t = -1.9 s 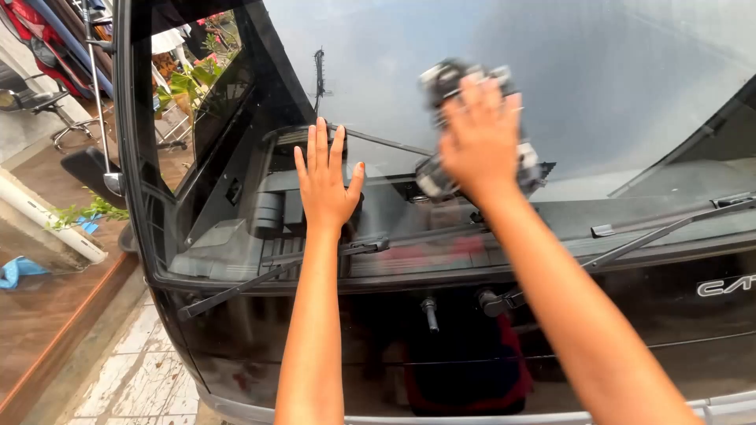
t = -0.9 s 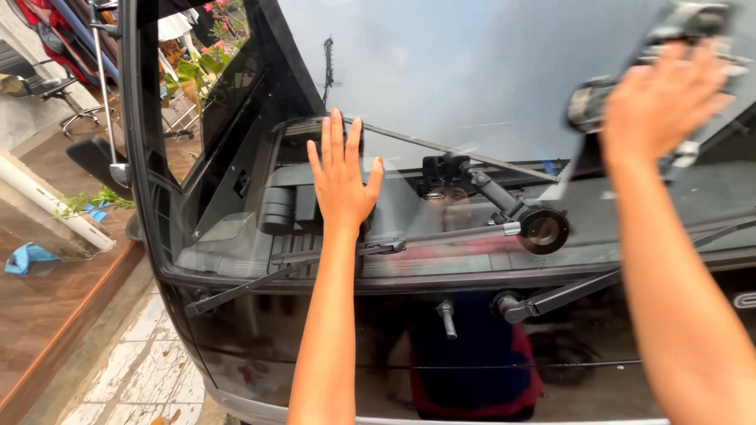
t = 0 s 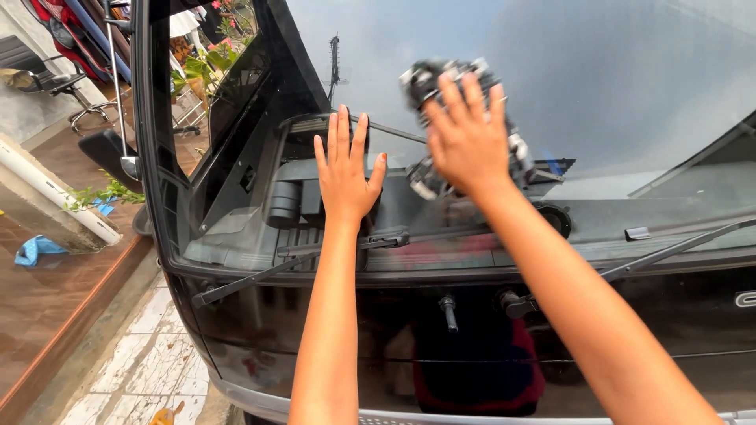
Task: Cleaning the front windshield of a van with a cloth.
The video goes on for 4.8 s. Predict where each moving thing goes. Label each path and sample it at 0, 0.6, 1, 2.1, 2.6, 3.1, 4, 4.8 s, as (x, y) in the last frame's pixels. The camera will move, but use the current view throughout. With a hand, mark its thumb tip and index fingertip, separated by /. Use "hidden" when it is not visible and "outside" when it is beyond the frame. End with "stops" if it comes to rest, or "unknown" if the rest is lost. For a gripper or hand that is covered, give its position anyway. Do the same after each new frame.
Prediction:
black and white patterned cloth: (464, 130) (623, 137) (720, 141) (506, 104) (735, 99) (642, 112) (440, 156) (576, 106)

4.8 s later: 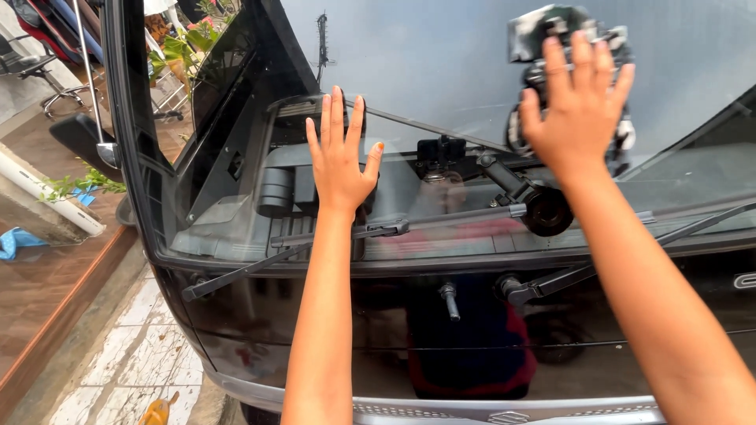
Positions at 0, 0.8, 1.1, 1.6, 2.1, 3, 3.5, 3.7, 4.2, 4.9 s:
black and white patterned cloth: (571, 92) (728, 122) (643, 75) (405, 123) (519, 92) (541, 98) (540, 102) (541, 104) (540, 108) (546, 105)
left hand: (380, 143)/(360, 97) (376, 140)/(361, 97) (370, 134)/(361, 95) (368, 136)/(359, 97) (378, 141)/(360, 99) (496, 270)/(489, 275) (473, 198)/(468, 181) (432, 148)/(421, 120) (473, 275)/(481, 260) (473, 276)/(465, 276)
right hand: (531, 96)/(555, 52) (749, 65)/(733, 65) (624, 47)/(674, 7) (372, 126)/(372, 81) (484, 93)/(495, 45) (512, 91)/(527, 41) (510, 97)/(523, 48) (508, 97)/(524, 50) (506, 100)/(522, 55) (513, 100)/(527, 50)

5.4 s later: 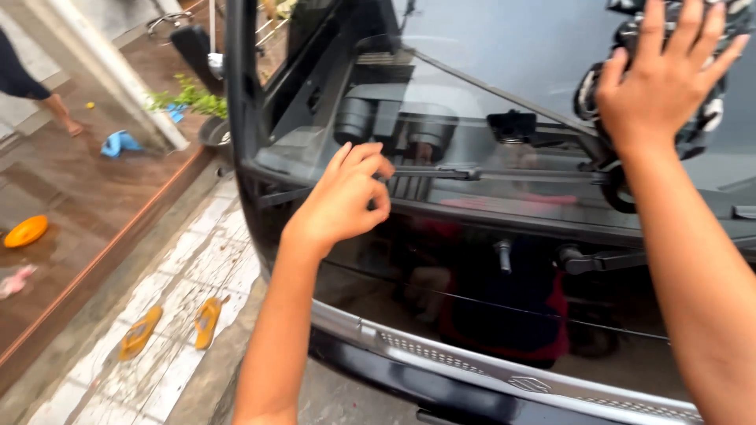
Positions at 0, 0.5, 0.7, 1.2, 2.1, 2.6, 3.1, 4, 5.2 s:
black and white patterned cloth: (656, 73) (672, 81) (665, 80) outside (513, 67) outside (732, 82) (580, 60) (615, 30)
left hand: (378, 217)/(372, 217) (387, 220)/(372, 207) (459, 144)/(441, 126) (457, 59)/(425, 14) (428, 77)/(420, 33) (426, 79)/(417, 36) (441, 75)/(415, 35) (438, 72)/(414, 31) (437, 68)/(411, 28)
right hand: (626, 71)/(656, 13) (639, 79)/(667, 24) (626, 80)/(661, 22) outside (480, 75)/(489, 22) outside (713, 60)/outside (554, 57)/(566, 7) (586, 22)/outside

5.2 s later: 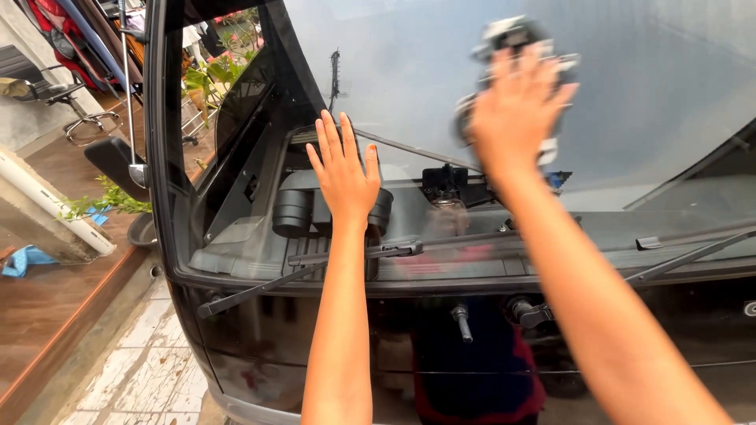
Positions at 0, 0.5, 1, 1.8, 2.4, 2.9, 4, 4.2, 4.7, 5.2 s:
black and white patterned cloth: (517, 97) (433, 150) (713, 103) (516, 99) (438, 143) (656, 96) (475, 131) (427, 171) (520, 98) outside
right hand: (492, 92)/(512, 49) (409, 155)/(405, 114) (696, 86)/(736, 50) (490, 93)/(510, 51) (411, 151)/(405, 110) (637, 82)/(664, 40) (427, 141)/(447, 88) (394, 183)/(390, 142) (486, 103)/(495, 59) outside

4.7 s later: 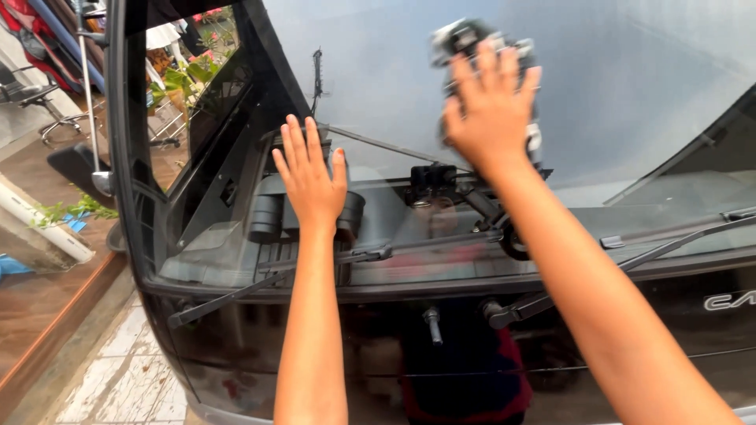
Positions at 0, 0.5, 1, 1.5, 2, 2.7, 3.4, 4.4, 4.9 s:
black and white patterned cloth: (488, 97) (738, 118) (640, 96) (387, 174) (390, 182) (388, 184) (523, 90) (478, 154) (434, 175)
right hand: (455, 102)/(462, 58) (725, 98)/outside (616, 78)/(656, 47) (360, 180)/(357, 142) (349, 203)/(346, 159) (345, 208)/(346, 157) (495, 88)/(524, 34) (451, 155)/(475, 105) (406, 187)/(407, 139)

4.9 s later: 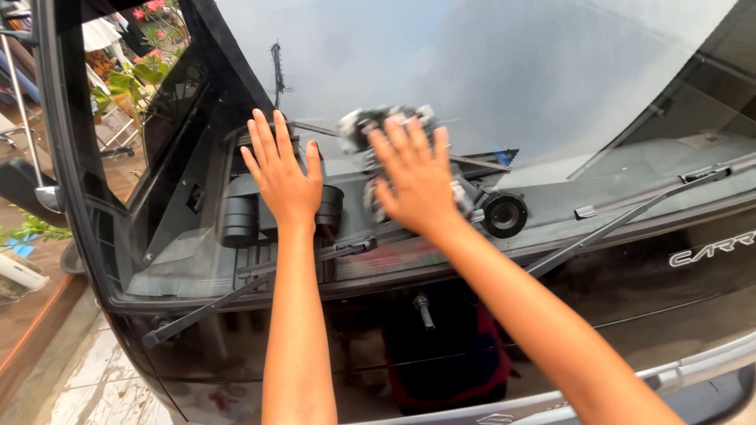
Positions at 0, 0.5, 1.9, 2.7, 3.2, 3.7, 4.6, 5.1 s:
black and white patterned cloth: (405, 165) (620, 100) (387, 127) (678, 81) (562, 99) (358, 171) (683, 87) (615, 85)
right hand: (378, 180)/(376, 130) (594, 97)/(635, 52) (359, 137)/(349, 91) (658, 66)/(701, 30) (541, 89)/(578, 49) (330, 181)/(322, 138) (669, 70)/(715, 38) (597, 66)/(642, 33)

